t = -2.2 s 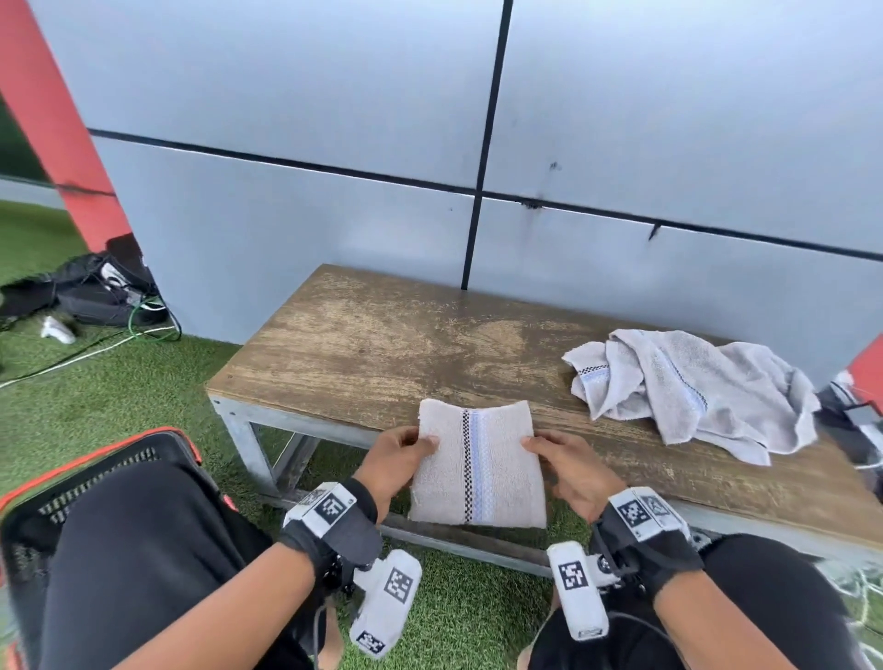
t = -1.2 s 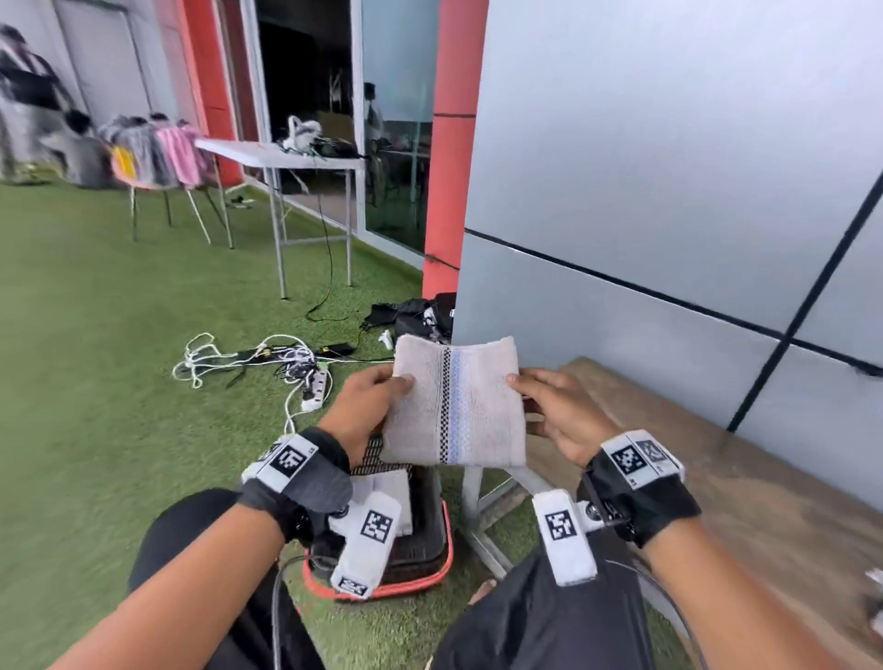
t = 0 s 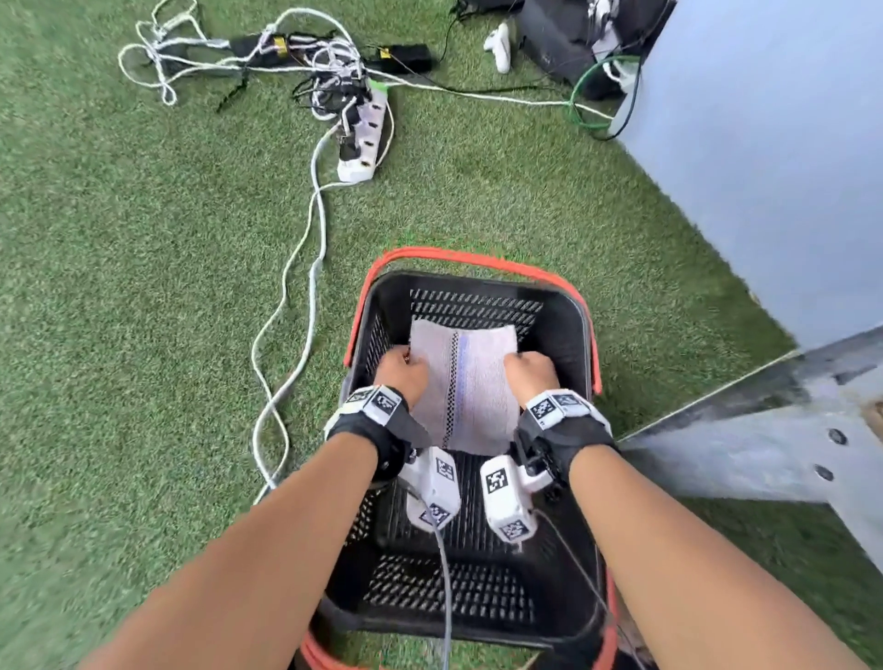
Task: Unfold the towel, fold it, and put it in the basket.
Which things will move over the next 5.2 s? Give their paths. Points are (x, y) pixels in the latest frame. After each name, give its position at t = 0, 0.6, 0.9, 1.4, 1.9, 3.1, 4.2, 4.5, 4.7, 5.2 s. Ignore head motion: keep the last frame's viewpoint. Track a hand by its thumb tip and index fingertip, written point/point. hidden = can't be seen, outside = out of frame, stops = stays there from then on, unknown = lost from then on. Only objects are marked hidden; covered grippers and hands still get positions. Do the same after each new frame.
light grey towel with checkered stripe: (464, 385) (460, 387) (456, 382) (457, 384) (468, 403) hidden hidden hidden hidden hidden
left hand: (417, 362)/(421, 361) (411, 374)/(409, 363) (428, 364)/(416, 329) (446, 372)/(433, 337) (446, 392)/(442, 385) unknown
right hand: (510, 362)/(512, 377) (506, 361)/(503, 374) (478, 359)/(492, 327) (472, 374)/(496, 344) (502, 423)/(516, 428) unknown

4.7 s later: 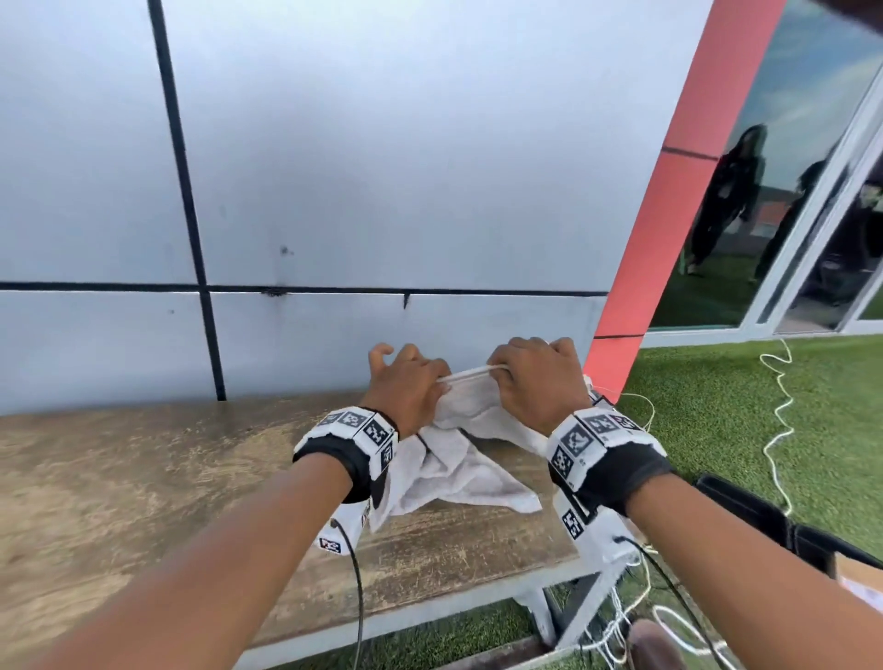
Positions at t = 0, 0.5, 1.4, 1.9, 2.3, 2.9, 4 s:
light grey towel with checkered stripe: (462, 435) (442, 318) (247, 296) (36, 209) outside (214, 466) (215, 555)
left hand: (445, 376)/(448, 375) (358, 102)/(361, 116) outside unknown
right hand: (500, 367)/(489, 364) (535, 64)/(510, 83) outside outside outside (378, 259)/(377, 259) (372, 466)/(363, 462)

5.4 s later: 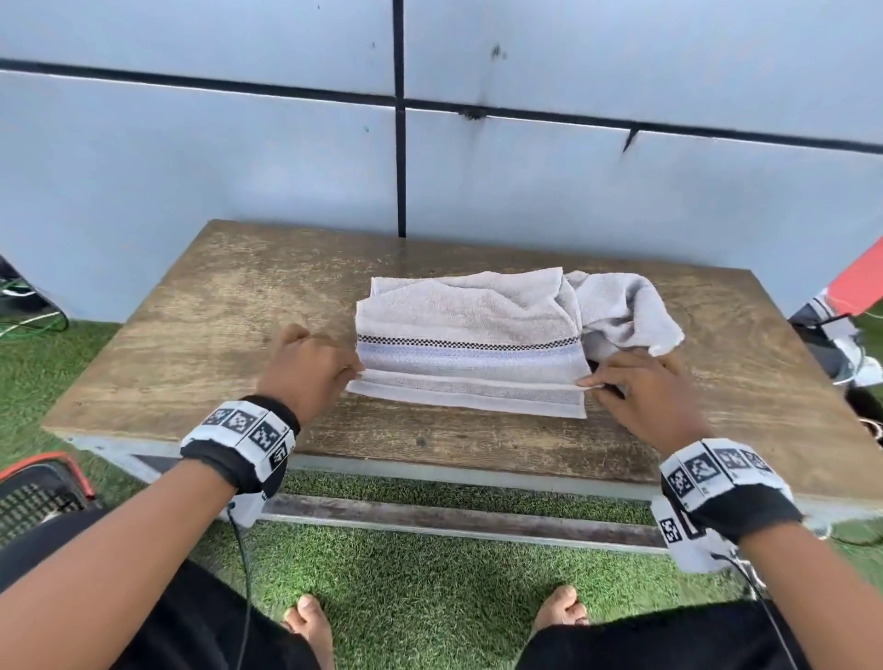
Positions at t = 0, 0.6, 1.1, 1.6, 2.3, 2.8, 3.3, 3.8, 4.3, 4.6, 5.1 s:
light grey towel with checkered stripe: (469, 343) (467, 348) (467, 349) (467, 349) (470, 341) (481, 333) (528, 451) (470, 406) (471, 351) (469, 379) (465, 382)
left hand: (357, 372)/(358, 373) (356, 393)/(362, 391) (352, 404)/(357, 402) (350, 409)/(363, 396) (358, 375)/(361, 368) (328, 283)/(334, 268) (210, 238)/(255, 244) (338, 297)/(330, 292) (351, 274)/(349, 267) (336, 384)/(345, 373) (337, 410)/(349, 397)
right hand: (592, 393)/(579, 386) (580, 412)/(565, 407) (582, 426)/(573, 416) (577, 421)/(565, 407) (595, 411)/(585, 396) (689, 325)/(681, 305) outside/(823, 282) (615, 310)/(615, 313) (606, 287)/(597, 276) (599, 411)/(588, 400) (582, 441)/(571, 426)

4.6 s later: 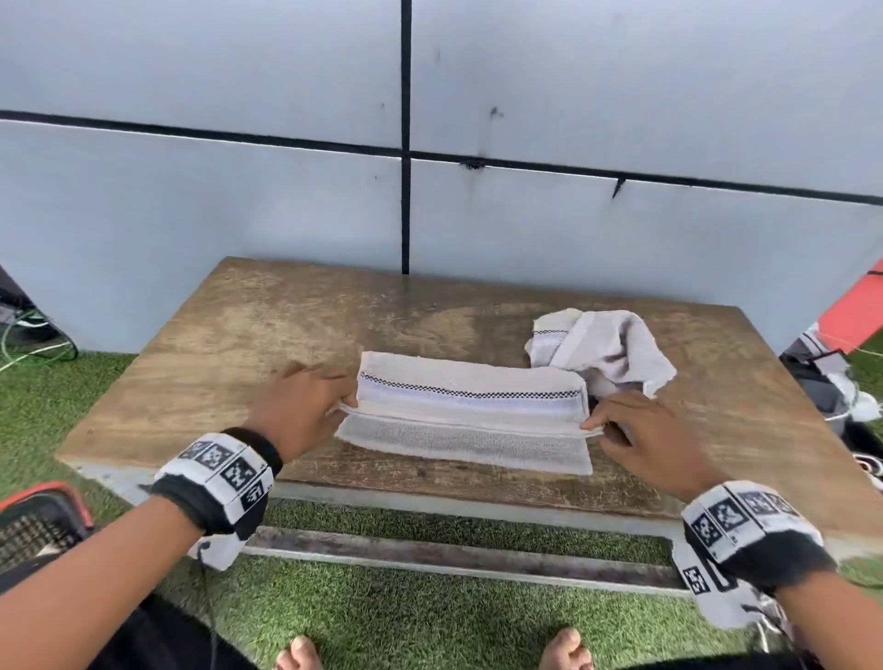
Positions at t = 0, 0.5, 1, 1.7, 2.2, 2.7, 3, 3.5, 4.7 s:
light grey towel with checkered stripe: (469, 412) (465, 414) (466, 414) (465, 446) (461, 464) (457, 473) (469, 465) (469, 460) (469, 427)
left hand: (341, 416)/(349, 405) (341, 441)/(352, 429) (342, 448)/(347, 438) (337, 511)/(340, 484) (326, 408)/(325, 391) (351, 403)/(357, 403) (361, 390)/(365, 388) (439, 458)/(428, 417) (395, 393)/(393, 380)
right hand: (596, 444)/(584, 433) (580, 474)/(569, 459) (588, 474)/(573, 459) (588, 529)/(578, 506) (623, 478)/(613, 472) (574, 427)/(575, 436) (584, 407)/(580, 409) (497, 464)/(501, 418) (502, 428)/(508, 390)

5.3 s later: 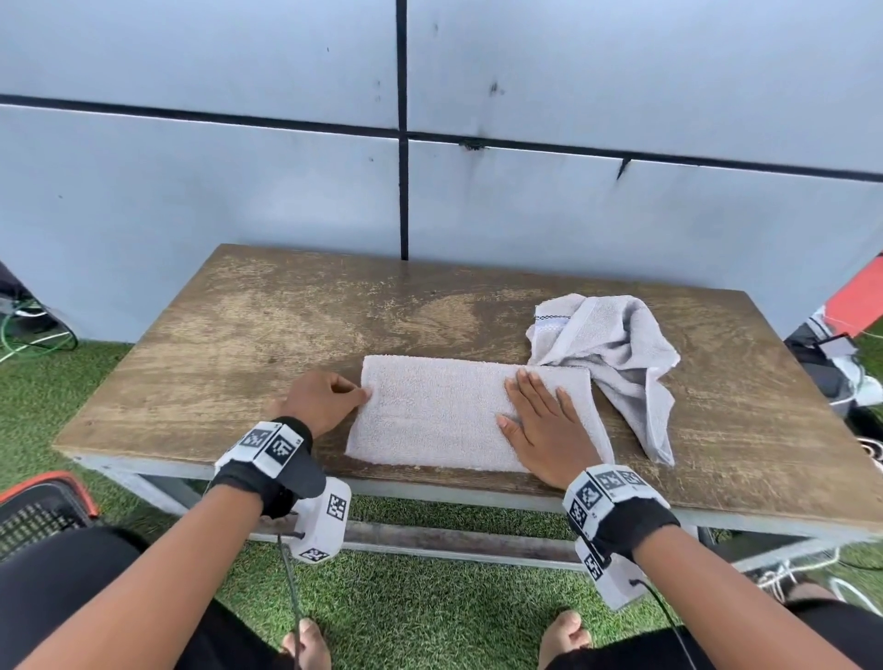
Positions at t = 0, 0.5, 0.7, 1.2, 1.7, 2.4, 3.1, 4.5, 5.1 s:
light grey towel with checkered stripe: (472, 413) (473, 414) (461, 423) (443, 436) (442, 438) (410, 413) (425, 416) (431, 413) (450, 454)
left hand: (372, 389)/(361, 402) (416, 401)/(411, 367) (436, 417)/(431, 374) (455, 426)/(451, 381) (438, 464)/(419, 410) (507, 514)/(502, 505) (514, 516)/(516, 507) (359, 395)/(354, 406) (381, 401)/(385, 403)
right hand: (503, 416)/(509, 377) (499, 418)/(508, 377) (486, 431)/(492, 387) (488, 435)/(503, 391) (513, 430)/(536, 392) (538, 407)/(537, 397) (544, 409)/(552, 412) (418, 341)/(419, 343) (470, 394)/(474, 395)

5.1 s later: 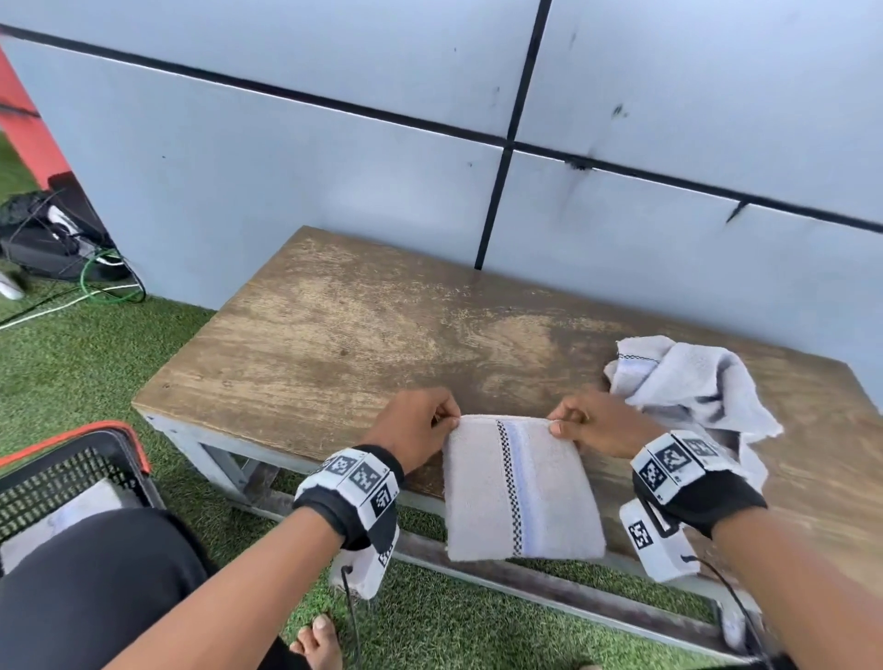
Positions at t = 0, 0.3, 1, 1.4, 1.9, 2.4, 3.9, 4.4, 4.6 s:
light grey towel with checkered stripe: (519, 486) (523, 496) (524, 493) (524, 488) (521, 489) (525, 494) (520, 493) (530, 509) (539, 523)
left hand: (455, 417)/(458, 419) (480, 419)/(490, 411) (474, 409)/(473, 416) (475, 407)/(470, 416) (465, 402)/(454, 420) (505, 422)/(503, 392) (477, 457)/(453, 481) (486, 476)/(486, 476) (490, 491)/(492, 482)
right hand: (547, 426)/(549, 428) (567, 442)/(565, 420) (571, 435)/(574, 437) (566, 429)/(553, 431) (551, 450)/(544, 434) (547, 458)/(542, 423) (561, 473)/(576, 488) (582, 508)/(578, 503) (595, 511)/(587, 507)

